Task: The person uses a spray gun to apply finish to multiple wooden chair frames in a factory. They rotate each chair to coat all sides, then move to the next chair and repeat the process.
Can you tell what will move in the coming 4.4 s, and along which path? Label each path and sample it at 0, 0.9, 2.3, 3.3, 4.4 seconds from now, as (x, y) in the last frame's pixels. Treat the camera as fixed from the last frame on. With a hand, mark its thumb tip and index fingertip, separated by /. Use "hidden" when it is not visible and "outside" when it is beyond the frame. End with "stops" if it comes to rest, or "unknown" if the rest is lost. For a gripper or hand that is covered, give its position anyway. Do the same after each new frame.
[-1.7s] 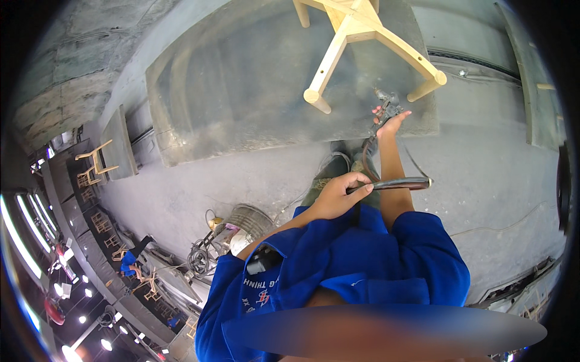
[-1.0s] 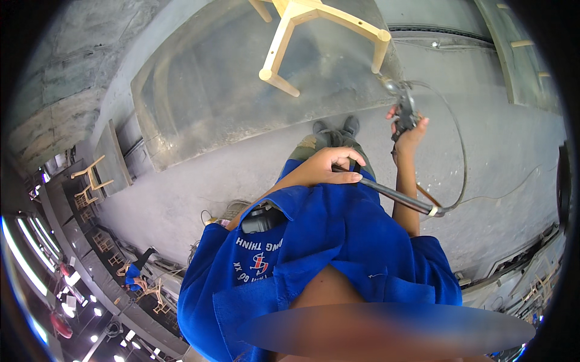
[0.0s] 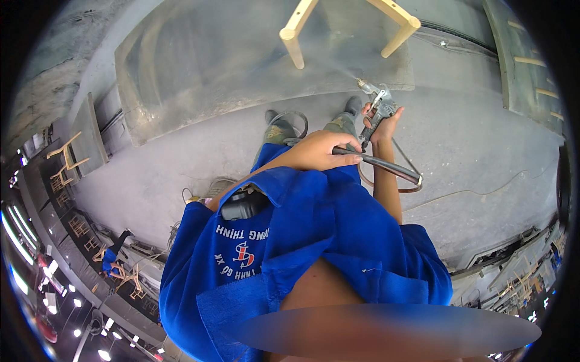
grey metal spray gun: (379, 104) (298, 75) hidden hidden (430, 23)
grey and brown spray hoses: (399, 171) (258, 236) (316, 93) (458, 133) (441, 152)
left hand: (355, 161)/(356, 151) (213, 171)/(227, 152) (185, 116)/(209, 100) (348, 115)/(344, 70) (358, 115)/(360, 90)
right hand: (406, 109)/(375, 101) (294, 89)/(300, 66) unknown

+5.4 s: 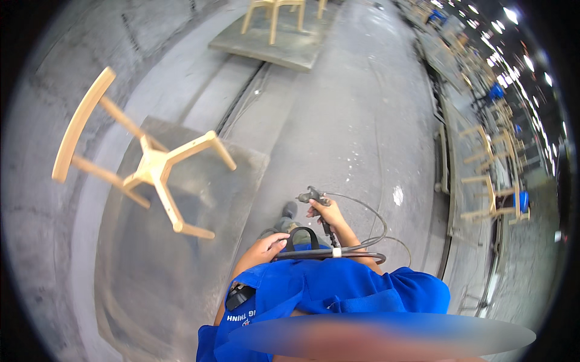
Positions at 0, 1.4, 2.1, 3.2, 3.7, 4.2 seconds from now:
grey metal spray gun: (318, 202) (386, 149) (361, 78) (381, 45) (370, 30) (351, 17)
grey and brown spray hoses: (337, 253) (406, 205) (361, 94) (383, 53) (371, 36) (355, 22)
left hand: (286, 243)/(287, 237) (377, 137)/(373, 144) (349, 79)/(348, 84) (345, 27)/(345, 31) outside outside
right hand: (312, 199)/(311, 203) (386, 149)/(381, 152) (363, 77)/(360, 82) (385, 44)/(379, 48) (371, 29)/(368, 32) (356, 14)/(349, 19)

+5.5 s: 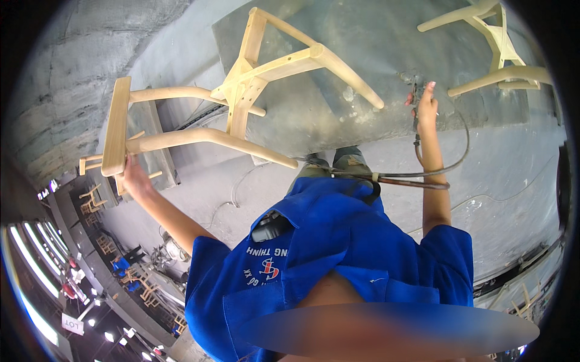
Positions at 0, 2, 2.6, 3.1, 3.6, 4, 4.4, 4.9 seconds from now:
grey metal spray gun: (417, 93) (285, 176) (328, 172) (301, 152) (222, 131) (294, 136) (427, 198) (432, 197)
grey and brown spray hoses: (376, 177) (284, 253) (317, 229) (291, 207) (252, 228) (288, 235) (337, 262) (373, 262)
light wooden chair frame: (240, 86) (207, 129) (208, 126) (209, 126) (196, 131) (186, 136) (229, 107) (258, 99)
left hand: (132, 149)/(112, 150) (90, 122)/(96, 123) (88, 122)/(93, 112) (87, 138)/(95, 122) (94, 151)/(101, 134) (98, 164)/(104, 148) (235, 173)/(201, 137) (195, 114)/(173, 119)
right hand: (431, 78)/(410, 88) (308, 169)/(278, 170) (343, 164)/(324, 170) (309, 145)/(299, 154) (221, 105)/(212, 119) (312, 129)/(289, 132) (459, 245)/(421, 174) (462, 211)/(423, 183)

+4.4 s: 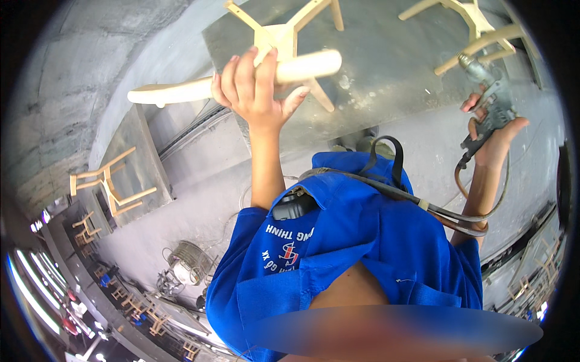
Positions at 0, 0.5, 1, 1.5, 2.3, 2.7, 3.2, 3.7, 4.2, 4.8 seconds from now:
grey metal spray gun: (491, 100) (483, 119) (453, 59) (433, 90) (315, 42) (336, 88) (333, 29) (302, 54) (370, 61) (377, 40)
grey and brown spray hoses: (423, 205) (450, 202) (427, 169) (408, 155) (322, 143) (323, 165) (325, 136) (334, 147) (341, 171) (351, 176)
light wooden chair frame: (275, 43) (316, 33) (360, 46) (321, 16) (274, 5) (261, 9) (255, 6) (250, 8) outside (256, 6)
left hand: (309, 88)/(262, 48) (241, 41)/(225, 28) outside (263, 29)/(212, 8) (300, 84)/(282, 70) (288, 71)/(267, 58) (273, 58)/(254, 47) (270, 56)/(259, 47) (269, 55)/(246, 47) (296, 85)/(268, 83)
right hand: (529, 123)/(477, 86) (509, 123)/(471, 110) (471, 63)/(441, 58) (446, 75)/(429, 80) (332, 36)/(312, 49) (343, 80)/(329, 91) (340, 30)/(330, 34) (308, 57)/(306, 54) (387, 69)/(366, 59) (392, 55)/(377, 38)

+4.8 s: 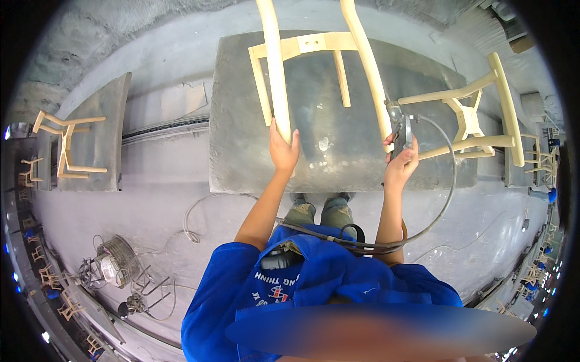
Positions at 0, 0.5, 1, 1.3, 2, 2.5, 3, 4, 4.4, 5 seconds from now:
grey metal spray gun: (401, 129) (427, 69) (412, 21) (527, 111) (477, 257) (416, 213) (411, 217) (358, 220) (402, 284) (509, 295)
grey and brown spray hoses: (332, 239) (335, 239) (351, 277) (379, 264) (380, 285) (361, 263) (369, 281) (337, 270) (337, 321) (336, 352)
light wooden chair frame: (310, 45) (315, 58) (319, 68) (325, 73) (351, 88) stops
left hand: (298, 133)/(272, 120) (306, 166)/(285, 152) (307, 174)/(286, 158) (305, 183)/(289, 171) (302, 144)/(294, 143) (281, 236)/(278, 246) (285, 234)/(288, 244) (254, 213)/(259, 225) (281, 221)/(285, 234) (277, 230)/(286, 241)
right hand: (411, 149)/(397, 125) (448, 108)/(417, 65) (475, 62)/(400, 30) (554, 142)/(515, 99) (487, 282)/(478, 236) (437, 215)/(418, 207) (428, 228)/(407, 212) (381, 231)/(356, 214) (423, 305)/(400, 268) (524, 317)/(508, 279)

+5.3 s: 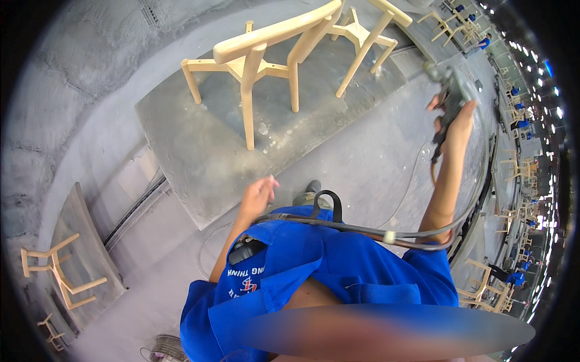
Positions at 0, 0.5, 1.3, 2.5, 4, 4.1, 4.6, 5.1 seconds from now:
grey metal spray gun: (452, 92) (370, 173) (421, 118) (365, 103) (353, 86) (352, 87) (326, 133) (294, 117)
grey and brown spray hoses: (389, 237) (345, 230) (378, 187) (359, 168) (393, 160) (393, 157) (374, 159) (346, 163)
light wooden chair frame: (246, 67) (254, 66) (275, 88) (282, 68) stops
left hand: (267, 174)/(274, 181) (226, 63)/(209, 51) (361, 75)/(350, 59) (290, 206)/(286, 208) (307, 173)/(302, 171) (312, 171)/(307, 169) (322, 173)/(315, 173) (326, 169)/(317, 168)
right hand: (472, 98)/(437, 92) (384, 170)/(365, 174) (435, 121)/(413, 116) (378, 92)/(362, 99) (353, 85)/(352, 90) (348, 88)/(347, 94) (324, 124)/(322, 133) (311, 110)/(291, 117)

